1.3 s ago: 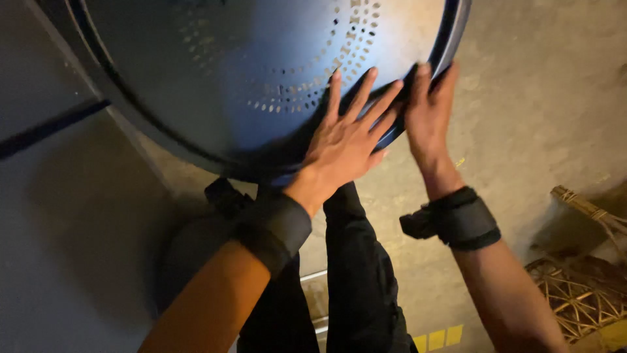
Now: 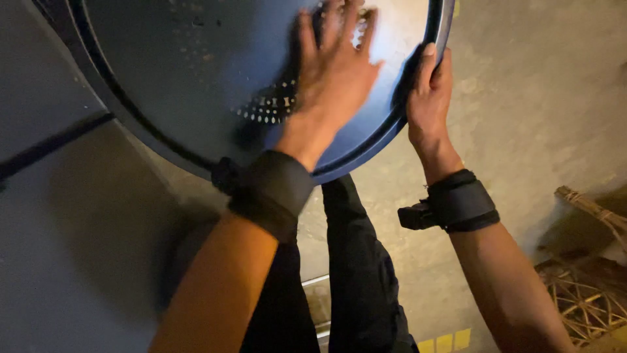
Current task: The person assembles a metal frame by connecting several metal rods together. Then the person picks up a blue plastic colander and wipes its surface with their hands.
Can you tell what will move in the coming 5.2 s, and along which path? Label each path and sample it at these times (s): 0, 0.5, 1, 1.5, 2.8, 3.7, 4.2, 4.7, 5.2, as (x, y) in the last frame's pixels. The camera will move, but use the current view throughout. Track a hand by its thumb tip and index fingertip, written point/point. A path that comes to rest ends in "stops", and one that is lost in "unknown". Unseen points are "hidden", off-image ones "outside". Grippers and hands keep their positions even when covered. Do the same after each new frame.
round blue perforated tray: (266, 27) (276, 16) (281, 28) (265, 31) (223, 70) (210, 83) (191, 96) (186, 95) (188, 90)
left hand: (376, 63)/(368, 8) (184, 21)/outside (104, 15)/(115, 41) (89, 17)/(95, 49) (65, 114)/(78, 126) (77, 136)/(92, 161) (63, 155)/(76, 166) (68, 158)/(74, 170) (132, 129)/(43, 132)
right hand: (438, 46)/(422, 52) (431, 43)/(420, 61) (432, 32)/(416, 45) (417, 29)/(400, 36) outside/(362, 18) (345, 14)/(351, 41) (321, 16)/(332, 43) (310, 17)/(320, 44) (284, 32)/outside

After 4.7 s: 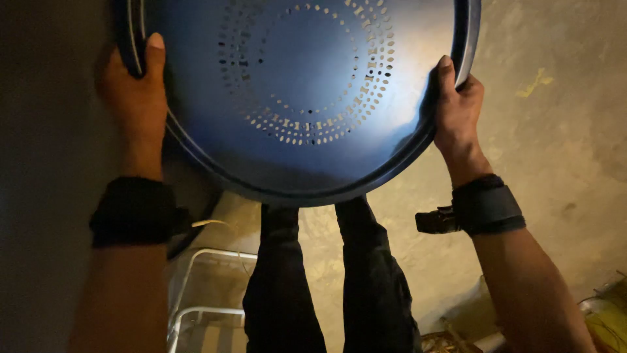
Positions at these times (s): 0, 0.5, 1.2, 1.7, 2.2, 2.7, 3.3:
round blue perforated tray: (306, 58) (304, 54) (291, 63) (276, 54) (264, 65) (263, 63) (254, 45)
left hand: (156, 46)/(147, 59) (239, 57)/(165, 12) (413, 77)/(416, 30) (423, 76)/(439, 63) (406, 94)/(419, 81) (411, 81)/(427, 68) (390, 87)/(418, 58)
right hand: (445, 59)/(435, 83) (420, 58)/(471, 31) (443, 68)/(464, 40) (421, 82)/(408, 86) (401, 97)/(391, 95) (426, 90)/(392, 102) (391, 86)/(398, 77)

